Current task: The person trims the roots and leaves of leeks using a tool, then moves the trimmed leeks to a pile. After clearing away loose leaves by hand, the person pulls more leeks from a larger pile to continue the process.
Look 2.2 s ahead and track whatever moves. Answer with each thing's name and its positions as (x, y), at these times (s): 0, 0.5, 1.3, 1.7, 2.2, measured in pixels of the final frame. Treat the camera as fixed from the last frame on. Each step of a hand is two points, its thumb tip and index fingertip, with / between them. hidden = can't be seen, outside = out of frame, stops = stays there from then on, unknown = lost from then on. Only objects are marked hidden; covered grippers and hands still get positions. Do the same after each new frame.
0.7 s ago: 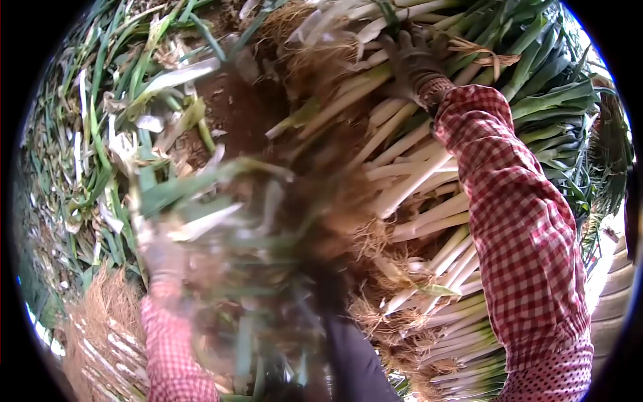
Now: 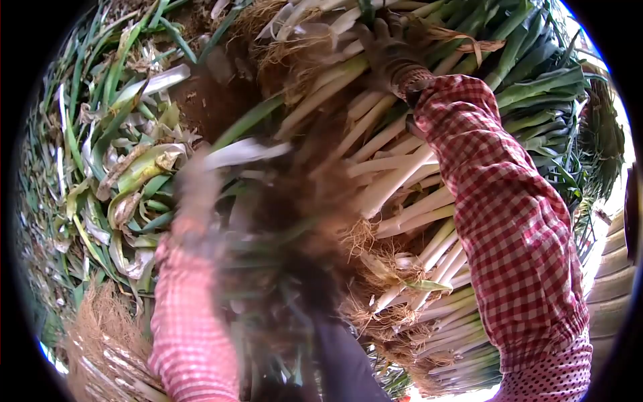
handful of white and green leek peelings: (241, 153) (242, 161) (207, 207) (215, 245) (215, 245)
bundle of leeks: (387, 116) (387, 116) (387, 116) (388, 116) (456, 117)
left hand: (218, 158)/(220, 152) (278, 149)/(263, 143) (196, 282)/(196, 274) (312, 387)/(309, 376) outside
right hand: (368, 67)/(357, 23) (365, 70)/(355, 25) (363, 64)/(352, 25) (399, 65)/(393, 63) (570, 85)/(566, 77)

